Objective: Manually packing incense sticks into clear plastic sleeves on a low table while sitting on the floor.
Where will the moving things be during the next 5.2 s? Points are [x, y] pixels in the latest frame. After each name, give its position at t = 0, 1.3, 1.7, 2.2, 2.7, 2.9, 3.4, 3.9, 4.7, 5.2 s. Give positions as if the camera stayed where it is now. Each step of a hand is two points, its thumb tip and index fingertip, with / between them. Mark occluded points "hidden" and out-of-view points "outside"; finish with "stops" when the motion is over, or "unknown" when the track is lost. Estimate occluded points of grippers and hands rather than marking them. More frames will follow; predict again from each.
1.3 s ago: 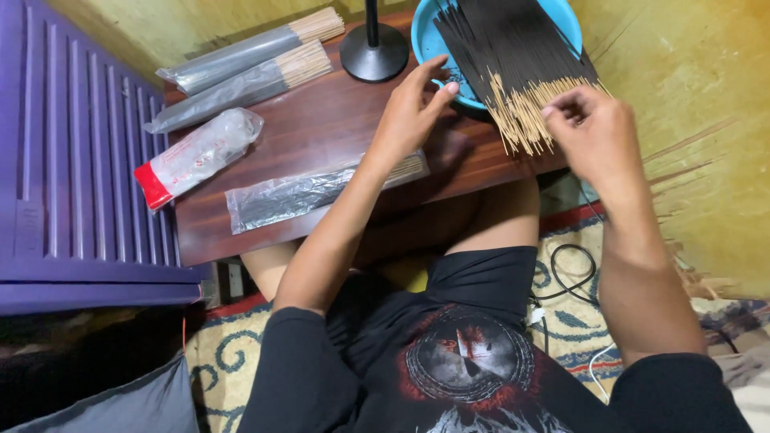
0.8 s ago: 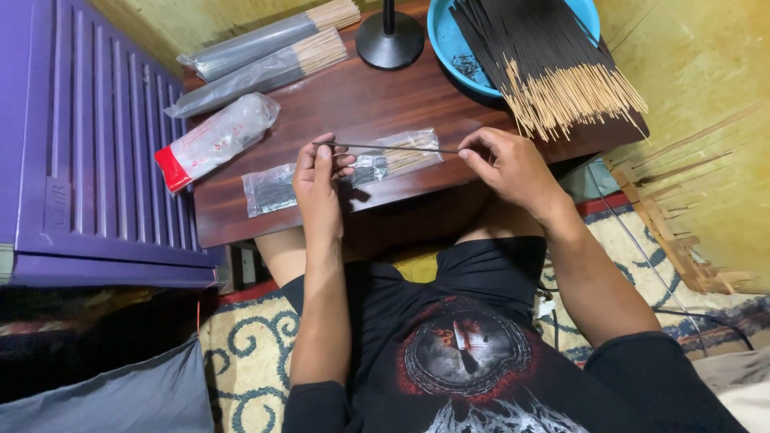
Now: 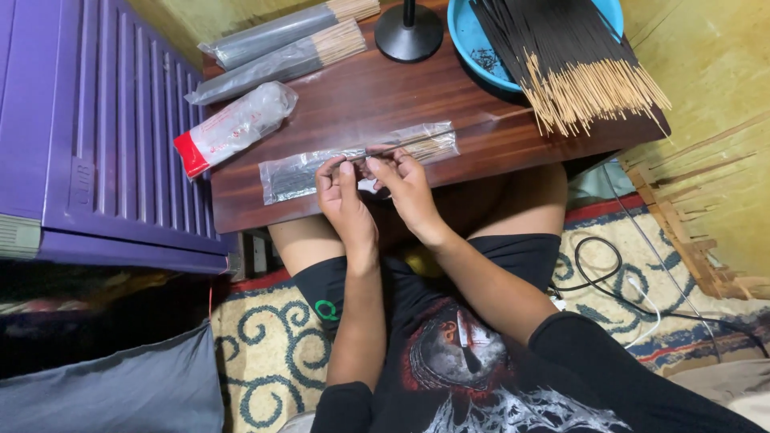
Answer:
single black incense stick: [440, 133] [450, 147] [451, 147] [453, 147] [464, 152] [465, 159] [464, 158] [463, 153] [455, 153] [450, 157]
left hand: [345, 164]/[341, 157] [372, 170]/[371, 162] [372, 172]/[372, 164] [373, 173]/[373, 166] [376, 175]/[375, 166] [373, 174]/[375, 168] [371, 175]/[372, 168] [369, 176]/[370, 170] [368, 176]/[365, 165] [361, 176]/[358, 166]
right hand: [371, 163]/[370, 148] [379, 170]/[378, 162] stops

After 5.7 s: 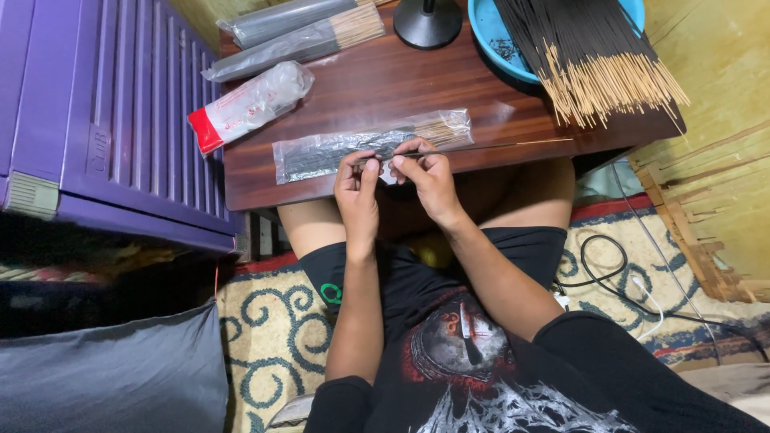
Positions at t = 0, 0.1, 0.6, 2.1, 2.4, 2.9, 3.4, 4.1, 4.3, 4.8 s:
single black incense stick: [468, 148] [468, 147] [468, 146] [434, 99] [425, 92] [414, 103] [406, 104] [392, 100] [383, 101] [373, 103]
left hand: [376, 161]/[374, 152] [377, 162]/[373, 150] [377, 163]/[376, 153] [361, 128]/[362, 118] [356, 121]/[359, 114] [347, 119]/[353, 115] [359, 116]/[361, 110] [374, 109]/[372, 98] [368, 105]/[369, 99] [370, 103]/[371, 100]
right hand: [397, 159]/[396, 154] [397, 158]/[396, 154] [398, 157]/[398, 155] [384, 122]/[384, 116] [371, 114]/[372, 109] [376, 120]/[377, 111] [385, 115]/[388, 113] [389, 107]/[392, 103] stops

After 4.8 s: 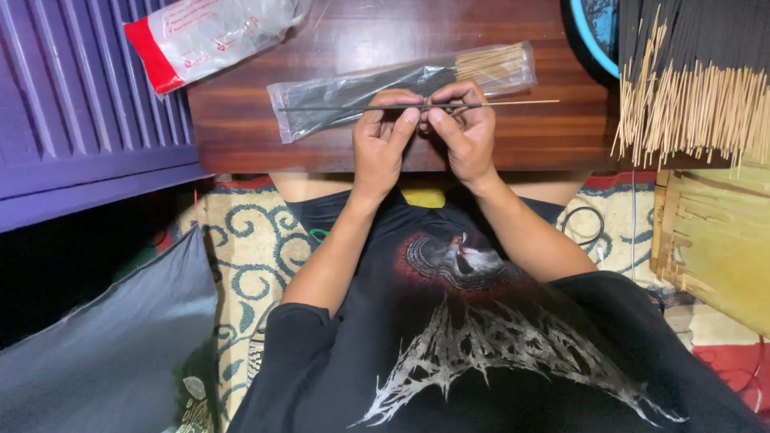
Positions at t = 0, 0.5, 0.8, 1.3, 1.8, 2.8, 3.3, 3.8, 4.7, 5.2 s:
single black incense stick: [420, 106] [410, 112] [408, 111] [410, 108] [413, 110] [410, 118] [408, 118] [409, 120] [405, 119] [416, 115]
left hand: [417, 114]/[419, 104] [419, 117]/[419, 108] [423, 118]/[421, 106] [432, 119]/[431, 106] [449, 128]/[448, 114] [446, 133]/[446, 120] [447, 133]/[445, 121] [447, 134]/[446, 123] [430, 131]/[429, 123] [423, 126]/[428, 119]
right hand: [435, 112]/[437, 101] [435, 112]/[437, 104] [432, 113]/[435, 108] [443, 109]/[446, 102] [451, 107]/[452, 100] [450, 117]/[451, 103] [448, 115]/[446, 103] [446, 118]/[445, 101] [456, 110]/[453, 97] [457, 107]/[453, 93]

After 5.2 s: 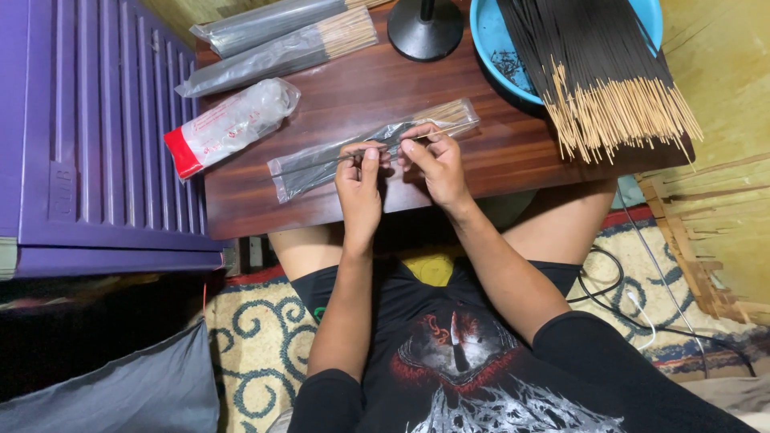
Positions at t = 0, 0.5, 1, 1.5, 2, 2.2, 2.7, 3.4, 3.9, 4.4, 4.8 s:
single black incense stick: [373, 149] [378, 147] [387, 147] [401, 145] [411, 146] [415, 145] [415, 141] [426, 137] [428, 139] [431, 139] [434, 138]
left hand: [376, 149]/[381, 147] [375, 150]/[378, 146] [382, 151]/[383, 149] [382, 154]/[378, 147] [379, 158]/[376, 153] [376, 157]/[374, 151] [369, 156]/[364, 150] [364, 158]/[359, 150] [367, 160]/[361, 155] [368, 161]/[363, 154] [361, 156]/[358, 148]
right hand: [405, 141]/[403, 136] [408, 137]/[404, 137] [404, 140]/[401, 140] [405, 139]/[402, 142] [404, 143]/[401, 146] [401, 146]/[397, 147] [396, 150]/[395, 144] [407, 144]/[410, 129] [404, 149]/[410, 128] [410, 145]/[414, 125] [475, 138]/[470, 127]

